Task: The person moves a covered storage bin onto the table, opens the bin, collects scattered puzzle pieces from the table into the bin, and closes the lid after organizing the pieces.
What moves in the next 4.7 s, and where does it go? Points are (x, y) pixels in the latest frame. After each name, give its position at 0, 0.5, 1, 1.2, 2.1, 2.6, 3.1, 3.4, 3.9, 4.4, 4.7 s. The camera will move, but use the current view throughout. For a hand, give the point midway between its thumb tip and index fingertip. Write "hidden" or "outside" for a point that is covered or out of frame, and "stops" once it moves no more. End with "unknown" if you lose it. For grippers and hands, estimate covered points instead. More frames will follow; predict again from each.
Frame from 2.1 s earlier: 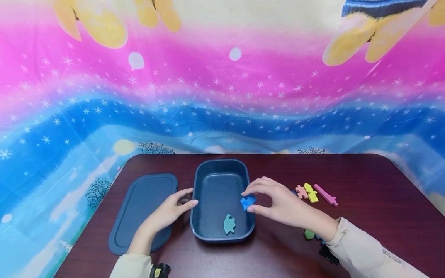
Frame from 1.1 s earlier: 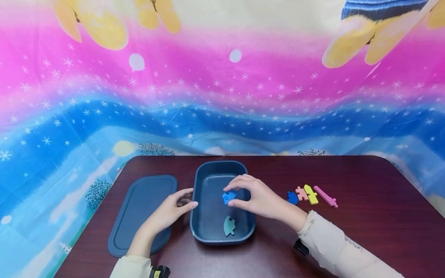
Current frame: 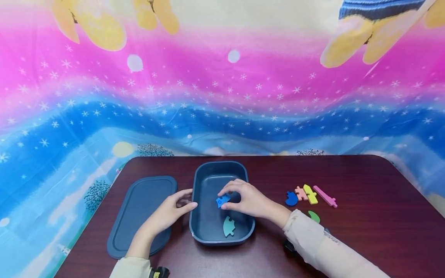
small bright blue puzzle piece: (222, 201) (220, 211) (213, 210) stops
right hand: (222, 202) (221, 203) (222, 201) (224, 199) (242, 202) (257, 204) (271, 205) (278, 207) (292, 211) (305, 217) (312, 222)

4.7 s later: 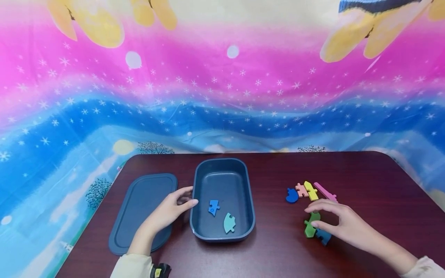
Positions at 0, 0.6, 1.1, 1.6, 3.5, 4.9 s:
dark teal puzzle piece: (324, 236) (324, 236) (324, 236) (327, 237) (329, 238) (304, 227)
right hand: (312, 218) (323, 226) (325, 232) (326, 238) (325, 239) (300, 229)

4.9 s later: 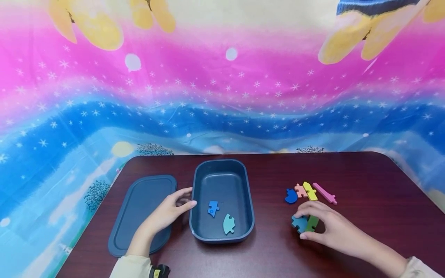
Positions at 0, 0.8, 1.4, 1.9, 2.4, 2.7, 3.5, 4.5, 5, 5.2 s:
dark teal puzzle piece: (300, 224) (278, 219) (267, 212) (257, 207) (247, 200) (244, 198) (232, 193) (225, 192) stops
right hand: (299, 229) (278, 225) (267, 218) (257, 213) (247, 206) (243, 204) (231, 198) (224, 196) stops

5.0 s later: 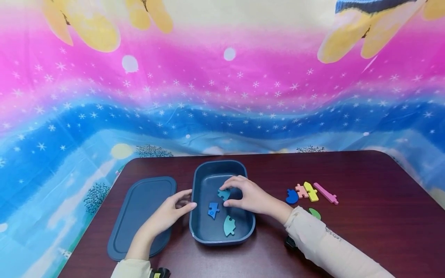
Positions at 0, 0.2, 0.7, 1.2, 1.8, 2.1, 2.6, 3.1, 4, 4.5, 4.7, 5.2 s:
dark teal puzzle piece: (224, 195) (224, 195) (226, 207) stops
right hand: (224, 198) (224, 199) (224, 198) (226, 198) (237, 197) (243, 198) (258, 202) (276, 207) (301, 211) (311, 218) (313, 220) (314, 223)

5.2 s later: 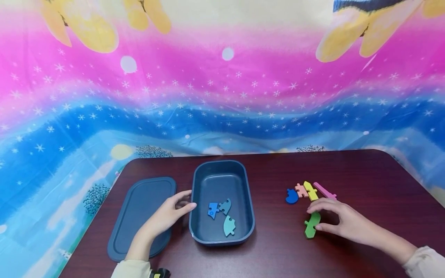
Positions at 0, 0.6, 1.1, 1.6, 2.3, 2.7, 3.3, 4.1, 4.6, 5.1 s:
long green puzzle piece: (313, 225) (313, 225) (313, 224) (314, 223) (313, 223) (310, 223) (301, 224) (281, 217) (270, 216) (259, 218)
right hand: (314, 222) (314, 219) (313, 221) (312, 221) (311, 222) (309, 221) (301, 221) (282, 215) (271, 214) (259, 214)

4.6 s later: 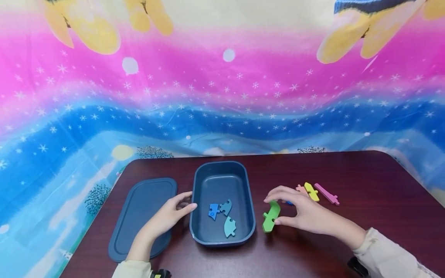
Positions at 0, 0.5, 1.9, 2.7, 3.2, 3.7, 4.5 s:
long green puzzle piece: (271, 217) (259, 218) (232, 208) (227, 203) (224, 203) (223, 204) (230, 216)
right hand: (272, 215) (259, 215) (232, 206) (228, 200) (225, 200) stops

